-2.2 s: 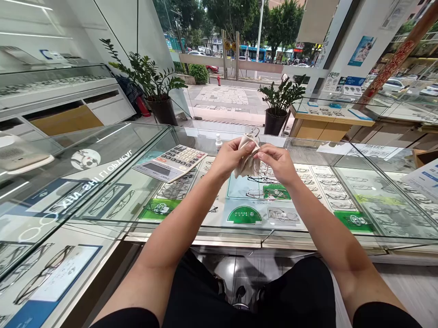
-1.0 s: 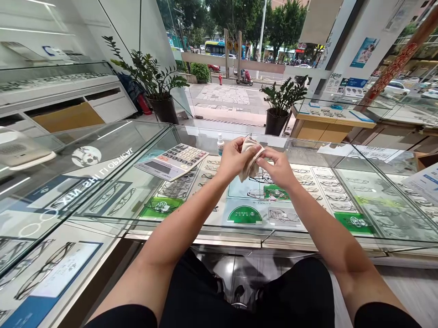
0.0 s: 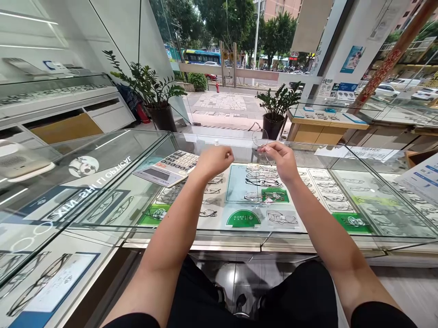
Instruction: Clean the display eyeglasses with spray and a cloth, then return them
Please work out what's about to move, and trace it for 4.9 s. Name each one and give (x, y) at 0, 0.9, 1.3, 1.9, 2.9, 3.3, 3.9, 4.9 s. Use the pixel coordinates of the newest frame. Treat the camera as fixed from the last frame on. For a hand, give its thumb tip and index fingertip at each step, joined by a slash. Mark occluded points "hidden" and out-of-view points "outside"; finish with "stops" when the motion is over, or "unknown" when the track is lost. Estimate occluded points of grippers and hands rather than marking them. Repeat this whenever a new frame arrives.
beige cleaning cloth: (234, 166) (220, 179) stops
thin rose-gold eyeglasses: (261, 146) (255, 152) (262, 124) (264, 87) (262, 91) (262, 94) stops
left hand: (232, 161)/(231, 163) (259, 157)/(252, 140) (261, 137)/(250, 114) (260, 102)/(238, 77) (250, 103)/(242, 81) (251, 105)/(243, 85) (254, 103)/(238, 88) (257, 107)/(243, 90)
right hand: (263, 146)/(262, 151) (260, 154)/(260, 159) (272, 128)/(269, 128) (274, 107)/(286, 81) (276, 107)/(284, 87) (276, 106)/(284, 87) (277, 109)/(281, 94) (276, 110)/(282, 100)

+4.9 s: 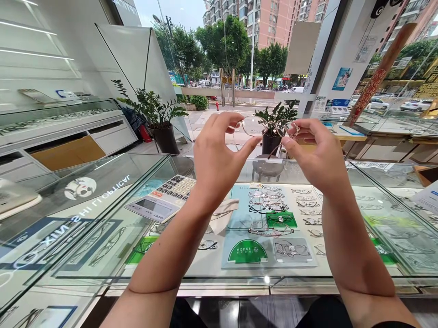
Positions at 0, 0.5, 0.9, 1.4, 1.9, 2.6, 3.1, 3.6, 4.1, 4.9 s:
thin rose-gold eyeglasses: (267, 127) (266, 125) (267, 125) (267, 125) (269, 122) (270, 118) (268, 117) (270, 118) (270, 117) (275, 128)
left hand: (262, 138)/(246, 121) (261, 137)/(246, 120) (259, 136)/(243, 123) (263, 137)/(247, 119) (265, 136)/(248, 117) (262, 132)/(245, 111) (259, 130)/(237, 107) (257, 128)/(236, 102) (259, 130)/(240, 100) (262, 137)/(247, 113)
right hand: (283, 139)/(288, 127) (282, 137)/(290, 121) (280, 138)/(290, 117) (282, 137)/(285, 121) (284, 135)/(288, 119) (286, 132)/(295, 105) (283, 132)/(291, 105) (297, 132)/(299, 103) (304, 127)/(299, 102) (308, 117)/(296, 117)

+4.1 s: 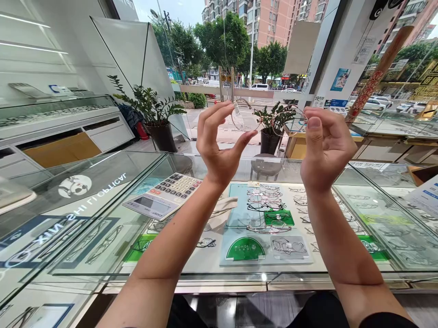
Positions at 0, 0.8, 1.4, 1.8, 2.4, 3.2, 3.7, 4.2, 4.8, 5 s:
thin rose-gold eyeglasses: (269, 117) (274, 127) (270, 137) (265, 139) (270, 140) (267, 138) (287, 198) (287, 219) stops
left hand: (258, 129)/(239, 99) (261, 136)/(246, 112) (262, 147)/(260, 121) (264, 150)/(265, 121) (268, 144)/(262, 113) (265, 135)/(257, 142) (267, 189)/(265, 191) (271, 211)/(269, 212) (267, 214)/(266, 215) (270, 211)/(267, 212)
right hand: (302, 127)/(297, 102) (306, 117)/(295, 117) (273, 139)/(272, 142) (271, 143)/(271, 149) (270, 140)/(269, 145) (271, 140)/(267, 148) (303, 162)/(319, 177) (298, 166)/(313, 177) (295, 169)/(309, 178) (294, 169)/(309, 178)

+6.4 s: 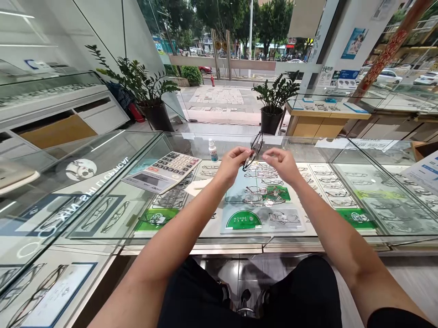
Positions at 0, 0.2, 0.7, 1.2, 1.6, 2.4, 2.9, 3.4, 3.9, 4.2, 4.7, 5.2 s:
black-framed eyeglasses: (253, 151) (256, 153) (257, 152) (245, 145) (244, 145) (253, 151) (254, 153) (257, 152) (262, 154) (264, 152) (263, 155) (254, 162)
small spray bottle: (213, 150) (213, 150) (213, 150) (213, 150) (213, 150) (213, 150) (213, 150) (213, 150) (213, 150) (213, 150) (226, 152) (233, 161)
left hand: (253, 151)/(249, 154) (257, 153)/(252, 156) (259, 154)/(254, 157) (247, 144)/(242, 147) (247, 145)/(242, 148) (255, 154)/(251, 158) (258, 157)/(254, 158) (260, 157)/(257, 159) (219, 144)/(204, 136) (222, 151)/(214, 147) (220, 128)/(229, 155) (244, 144)/(239, 167)
right hand: (260, 156)/(264, 159) (255, 158)/(259, 162) (259, 155)/(264, 160) (264, 151)/(267, 155) (257, 155)/(264, 164) (269, 150)/(272, 132) (253, 164)/(253, 155) (252, 164)/(250, 159) (258, 160)/(255, 154) (259, 160)/(256, 156) (259, 161)/(257, 159) (254, 170)/(249, 169)

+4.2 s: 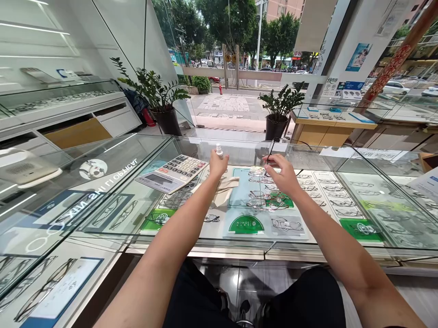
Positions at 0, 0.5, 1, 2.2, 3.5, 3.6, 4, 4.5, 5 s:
beige cleaning cloth: (224, 189) (224, 189) (224, 189) (224, 189) (224, 189) (224, 189) (224, 189) (222, 193) (234, 169)
black-framed eyeglasses: (269, 158) (268, 160) (260, 166) (269, 158) (274, 157) stops
small spray bottle: (220, 154) (234, 156) (240, 165) (250, 170) (220, 154) stops
left hand: (228, 156)/(221, 152) (228, 134)/(236, 160) (251, 149)/(245, 171) (266, 164)/(248, 177) (224, 160)/(221, 151) (223, 159)/(218, 147) (238, 170)/(237, 170) (237, 182)/(232, 179) (230, 142)/(230, 149)
right hand: (264, 165)/(261, 162) (264, 166)/(262, 164) (259, 175)/(255, 173) (267, 165)/(263, 162) (270, 162)/(267, 159) stops

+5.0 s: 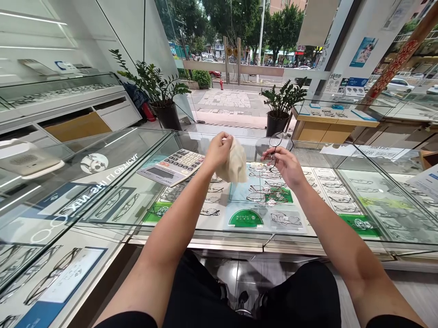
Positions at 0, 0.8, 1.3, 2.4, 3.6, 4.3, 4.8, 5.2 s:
beige cleaning cloth: (234, 162) (252, 169) (260, 175) (270, 175) (263, 171) (271, 176) (268, 171) (267, 177)
left hand: (231, 136)/(231, 143) (259, 144)/(252, 151) (269, 156)/(259, 154) (277, 168)/(273, 166) (278, 160)/(270, 165) (273, 160)/(270, 168) (279, 169)/(273, 160) (270, 153)/(272, 161)

